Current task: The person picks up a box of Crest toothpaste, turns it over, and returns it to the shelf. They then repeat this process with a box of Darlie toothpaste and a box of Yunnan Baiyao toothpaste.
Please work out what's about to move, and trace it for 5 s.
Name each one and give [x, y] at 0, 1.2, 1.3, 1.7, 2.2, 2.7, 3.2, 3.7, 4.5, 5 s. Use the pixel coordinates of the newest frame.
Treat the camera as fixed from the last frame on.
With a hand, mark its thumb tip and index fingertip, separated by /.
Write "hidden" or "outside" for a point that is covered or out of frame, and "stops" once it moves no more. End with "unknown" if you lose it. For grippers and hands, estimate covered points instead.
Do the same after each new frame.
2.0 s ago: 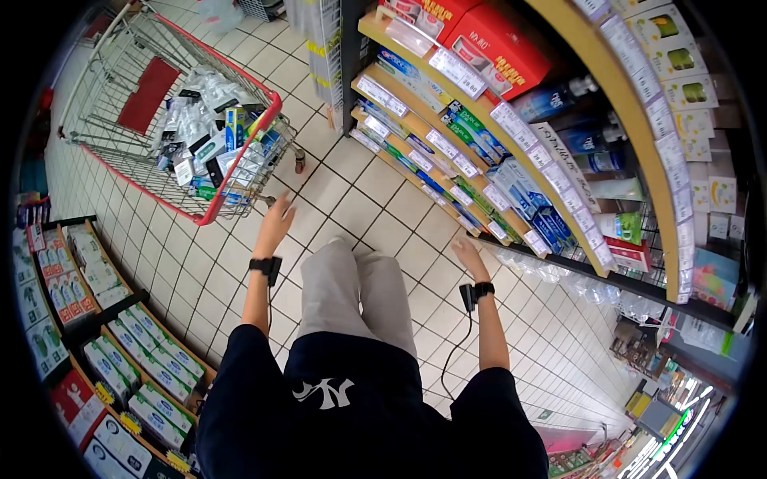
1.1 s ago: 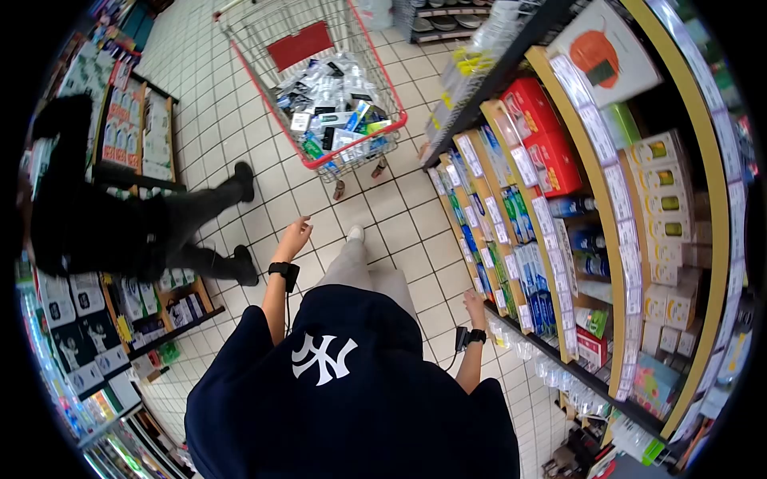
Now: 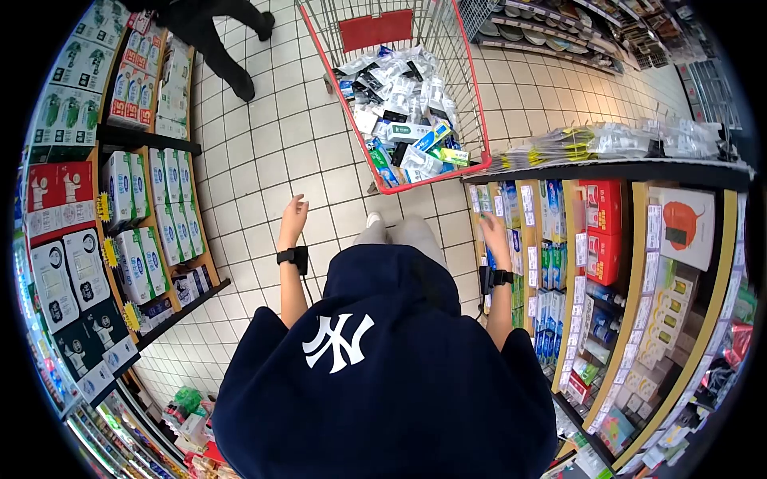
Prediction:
green and blue Darlie toothpaste box: [381, 162] [380, 159] [382, 156] [385, 118] [379, 108] [362, 111] [385, 137] [439, 211] [476, 368] [473, 415]
left hand: [307, 199]/[304, 192] [313, 199]/[306, 196] [313, 191]/[307, 188] [330, 141]/[325, 133] [360, 121]/[356, 93] [360, 128]/[360, 106] [348, 99]/[352, 88] [386, 150]/[405, 112] [448, 354]/[500, 293] [456, 416]/[501, 365]
right hand: [480, 217]/[484, 209] [370, 145]/[371, 135] [374, 145]/[373, 134] [386, 117]/[382, 104] [384, 111]/[386, 91] [370, 133]/[397, 94] [406, 198]/[453, 168] [452, 283]/[503, 271] [468, 410]/[515, 405] [462, 445]/[500, 443]

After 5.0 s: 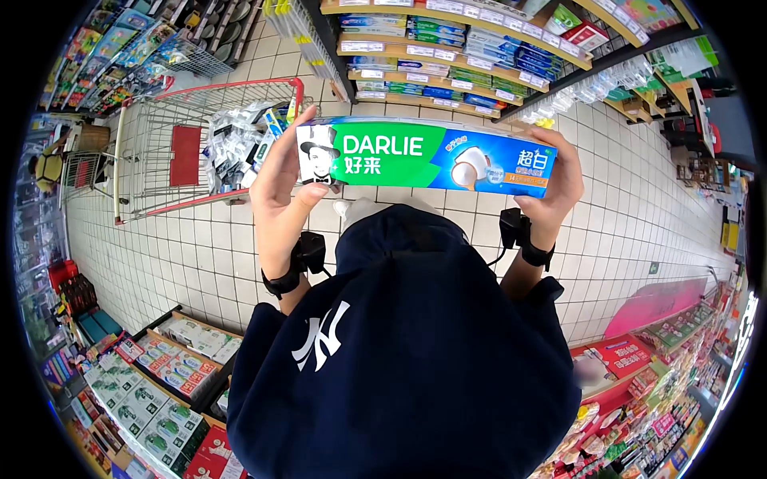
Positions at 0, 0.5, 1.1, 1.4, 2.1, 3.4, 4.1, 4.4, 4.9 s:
green and blue Darlie toothpaste box: [425, 157] [489, 168] [514, 179] [506, 189] [466, 241] [414, 379] [410, 361] [421, 323] [459, 220]
left hand: [327, 183]/[299, 114] [407, 184]/[371, 110] [446, 198]/[417, 124] [438, 205]/[414, 142] [396, 261]/[378, 213] [364, 397]/[338, 361] [356, 378]/[338, 343] [365, 336]/[355, 313] [411, 234]/[399, 212]
right hand: [505, 189]/[535, 129] [547, 202]/[576, 148] [563, 209]/[589, 159] [556, 215]/[578, 167] [514, 262]/[533, 218] [459, 379]/[480, 351] [456, 366]/[472, 339] [466, 326]/[478, 299] [496, 230]/[504, 203]

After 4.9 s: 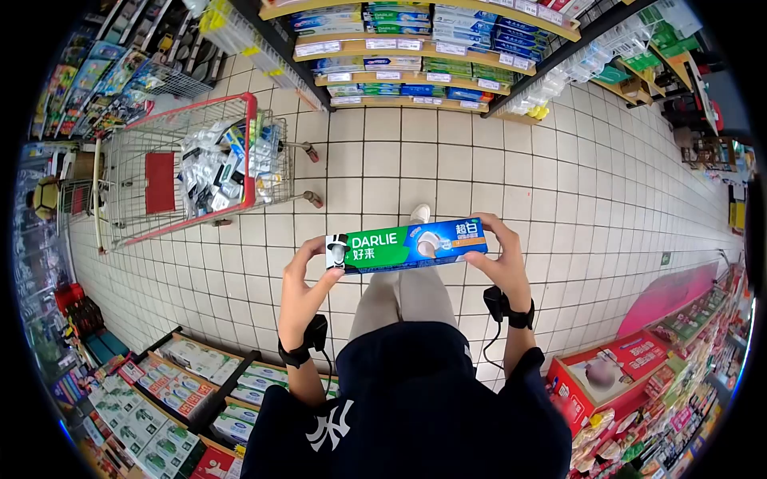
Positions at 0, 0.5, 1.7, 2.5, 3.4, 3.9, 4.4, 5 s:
green and blue Darlie toothpaste box: [406, 244] [438, 115] [400, 54] [394, 10] [387, 11] [383, 12] [386, 13] [392, 9]
left hand: [342, 267]/[328, 239] [391, 121]/[380, 98] [369, 58]/[363, 41] [362, 19]/[361, 4] [364, 19]/[358, 4] [377, 41]/[377, 29] [369, 34]/[362, 25] [377, 27]/[363, 23]
right hand: [460, 255]/[471, 216] [480, 130]/[486, 107] [429, 65]/[430, 48] [420, 14]/[427, 2] [410, 6]/outside [380, 12]/[392, 3] [385, 8]/outside outside

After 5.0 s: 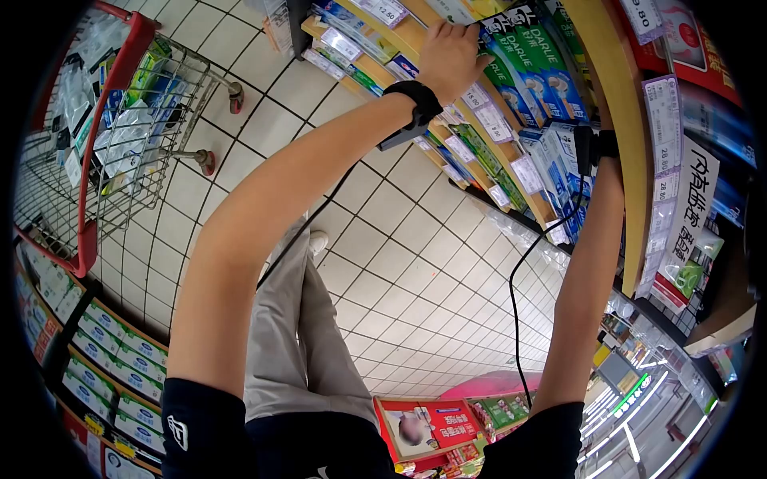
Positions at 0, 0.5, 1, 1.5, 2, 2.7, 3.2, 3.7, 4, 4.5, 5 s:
green and blue Darlie toothpaste box: [545, 63] [545, 64] [545, 70] [545, 69] [543, 80] [547, 84] [545, 79] [545, 77] [545, 77] [535, 79] [535, 79]
left hand: [489, 55]/[478, 24] [487, 52]/[474, 14] [481, 61]/[485, 23] [503, 55]/[504, 14] [492, 59]/[499, 24] [489, 66]/[488, 35] [496, 67]/[484, 25] [499, 63]/[483, 22] [490, 64]/[492, 30] [377, 137]/[399, 117] [169, 276]/[180, 249]
right hand: [582, 63]/[589, 54] [583, 56]/[587, 49] [538, 122]/[563, 119] [539, 112]/[558, 103] [547, 129]/[550, 121] [521, 117]/[519, 112] [518, 112]/[517, 104] [522, 120]/[529, 113] [523, 125]/[529, 117] [544, 130]/[537, 117] [530, 201]/[520, 182]

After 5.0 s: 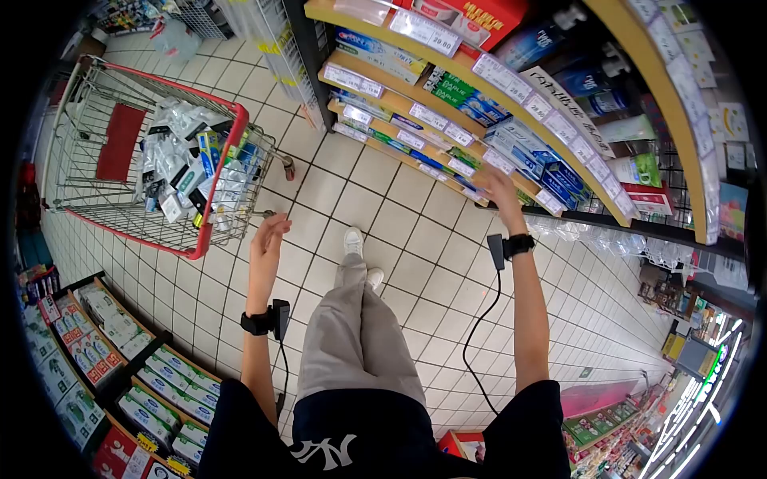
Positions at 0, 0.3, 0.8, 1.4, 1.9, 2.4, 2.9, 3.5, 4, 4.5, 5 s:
blue and yellow Yunnan Baiyao toothpaste box: [209, 152] [209, 152] [209, 152] [209, 152] [209, 152] [209, 152] [209, 152] [209, 152] [206, 160] [210, 168] [188, 168]
left hand: [281, 226]/[287, 215] [270, 252]/[276, 236] [218, 343]/[216, 323] [217, 361]/[212, 342] [162, 365]/[158, 351] [127, 343]/[125, 332] [132, 323]/[131, 312] [110, 276]/[112, 269] [121, 259]/[123, 252] [117, 262]/[118, 257] [109, 255]/[111, 249]
right hand: [487, 169]/[482, 162] [486, 239]/[483, 228] [501, 314]/[505, 298] [459, 323]/[462, 307] [377, 305]/[381, 286] [255, 271]/[260, 250] [213, 237]/[215, 218] [175, 148]/[179, 137] [200, 149]/[200, 130] [200, 159]/[210, 134] [175, 163]/[183, 146]

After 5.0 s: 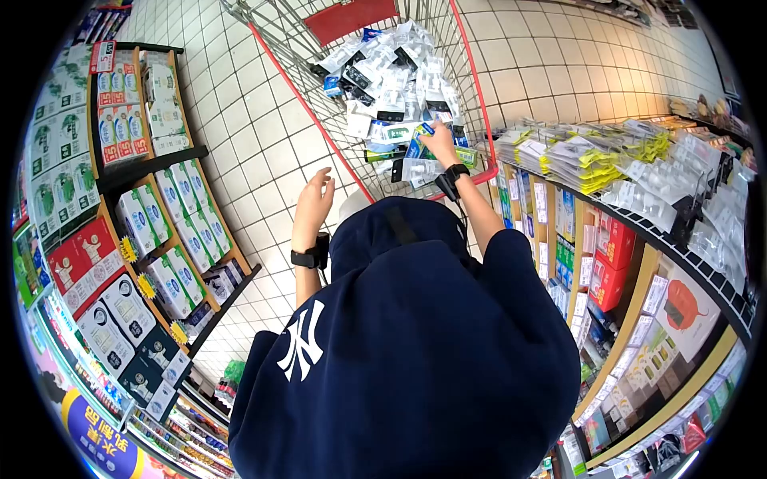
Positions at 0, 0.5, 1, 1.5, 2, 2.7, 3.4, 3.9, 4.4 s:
blue and yellow Yunnan Baiyao toothpaste box: [419, 141] [426, 131] [422, 164] [384, 202] [336, 249] [328, 296] [358, 321] [376, 362] [390, 392]
left hand: [332, 177]/[329, 164] [362, 176]/[343, 151] [378, 187]/[365, 151] [347, 208]/[343, 176] [302, 245]/[304, 222] [301, 299]/[306, 283] [333, 306]/[341, 286] [360, 345]/[368, 329] [373, 391]/[384, 380]
right hand: [419, 133]/[432, 125] [472, 125]/[476, 109] [479, 158]/[474, 140] [430, 200]/[427, 198] [373, 258]/[376, 255] [357, 307]/[362, 298] [369, 351]/[389, 341] [384, 393]/[401, 385] [403, 409]/[412, 401]

